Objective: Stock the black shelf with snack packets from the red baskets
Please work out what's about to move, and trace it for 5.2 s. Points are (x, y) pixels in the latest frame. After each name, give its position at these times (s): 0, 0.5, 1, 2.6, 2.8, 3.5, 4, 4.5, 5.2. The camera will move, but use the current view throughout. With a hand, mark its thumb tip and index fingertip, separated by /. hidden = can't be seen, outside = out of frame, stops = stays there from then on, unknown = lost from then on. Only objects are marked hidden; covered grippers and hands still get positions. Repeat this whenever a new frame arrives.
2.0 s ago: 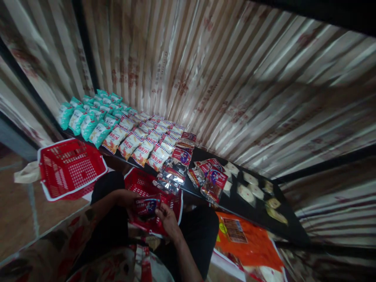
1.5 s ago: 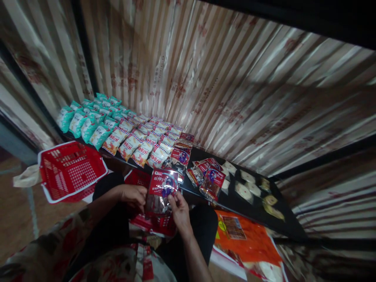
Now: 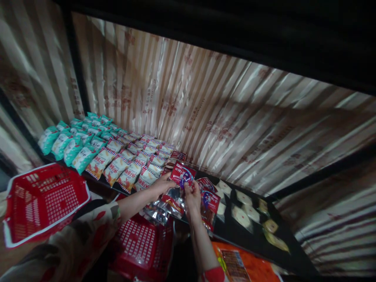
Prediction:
red and silver snack packet: (179, 183) (178, 171) (180, 165) (177, 160) (178, 156) (178, 157) (178, 156) (176, 159) (173, 169)
left hand: (178, 187)/(180, 179) (174, 177)/(175, 173) (175, 169)/(177, 167) (177, 173)/(177, 170) (179, 176)/(177, 169) (180, 179)/(177, 169) (180, 178)/(177, 168) (181, 179)/(177, 168) (182, 218)/(185, 207)
right hand: (185, 182)/(187, 180) (185, 171)/(187, 172) (184, 166)/(185, 164) (179, 160)/(179, 158) (174, 157)/(176, 156) (169, 158)/(173, 156) (168, 158)/(173, 156) (176, 158)/(175, 156) (189, 195)/(187, 191)

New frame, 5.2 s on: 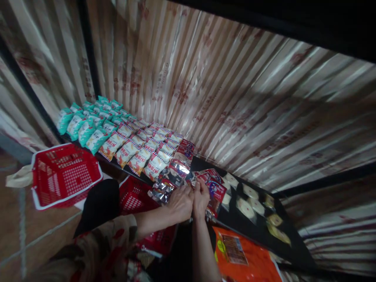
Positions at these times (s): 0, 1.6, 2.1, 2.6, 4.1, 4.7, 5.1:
red and silver snack packet: hidden hidden hidden (135, 219) (178, 183) (184, 159) (183, 159)

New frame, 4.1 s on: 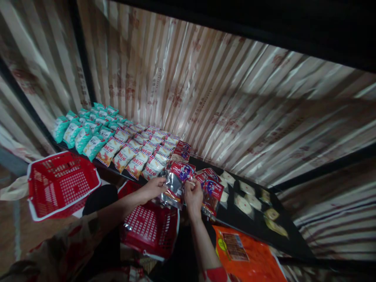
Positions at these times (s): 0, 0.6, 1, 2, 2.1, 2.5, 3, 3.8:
red and silver snack packet: (176, 183) (180, 160) (180, 160) stops
left hand: (170, 190)/(171, 189) (173, 170)/(173, 160) (173, 172)/(177, 167) (173, 177)/(179, 173) (173, 177)/(178, 172) (178, 179)/(179, 170) (178, 179)/(180, 169) (177, 176)/(180, 168)
right hand: (188, 181)/(188, 181) (193, 160)/(194, 156) (189, 162)/(188, 160) (188, 162)/(186, 160) (187, 162)/(186, 160) (186, 163)/(186, 160) (182, 158)/(181, 154) (174, 157)/(177, 152)

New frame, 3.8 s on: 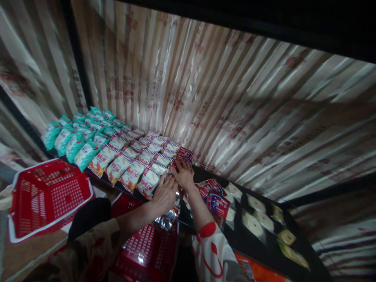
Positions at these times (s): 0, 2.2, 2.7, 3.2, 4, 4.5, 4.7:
red and silver snack packet: hidden hidden (122, 246) (119, 240) (156, 224) (175, 208) (176, 202)

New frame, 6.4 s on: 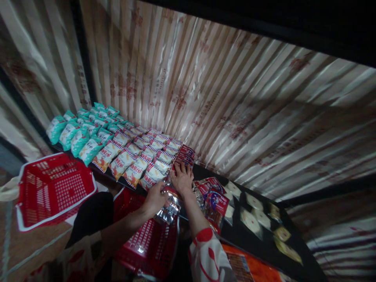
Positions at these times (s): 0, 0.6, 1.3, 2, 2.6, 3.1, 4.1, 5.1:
left hand: (167, 194)/(167, 185) (169, 200)/(173, 190) (171, 200)/(174, 188) (172, 198)/(174, 186) (170, 199)/(172, 187) (169, 198)/(173, 187) (169, 198)/(172, 186) (175, 196)/(179, 186)
right hand: (172, 170)/(175, 163) (170, 170)/(174, 164) (170, 169)/(173, 163) (170, 170)/(173, 163) (168, 170)/(173, 162) (196, 181)/(199, 175) (182, 186)/(185, 182) (185, 184)/(186, 178)

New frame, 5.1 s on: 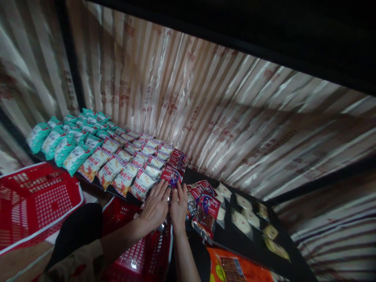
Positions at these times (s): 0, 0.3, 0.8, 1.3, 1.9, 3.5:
red and silver snack packet: (206, 215) (206, 215) (206, 215) (206, 215) (206, 215) (214, 220)
left hand: (165, 202)/(170, 191) (168, 203)/(171, 191) (169, 204)/(170, 189) (168, 203)/(170, 189) (166, 251)/(177, 233) (197, 257)/(199, 239)
right hand: (176, 189)/(177, 183) (175, 176)/(175, 169) (168, 169)/(169, 166) (180, 172)/(181, 166) (180, 210)/(181, 200) (219, 233)/(217, 229)

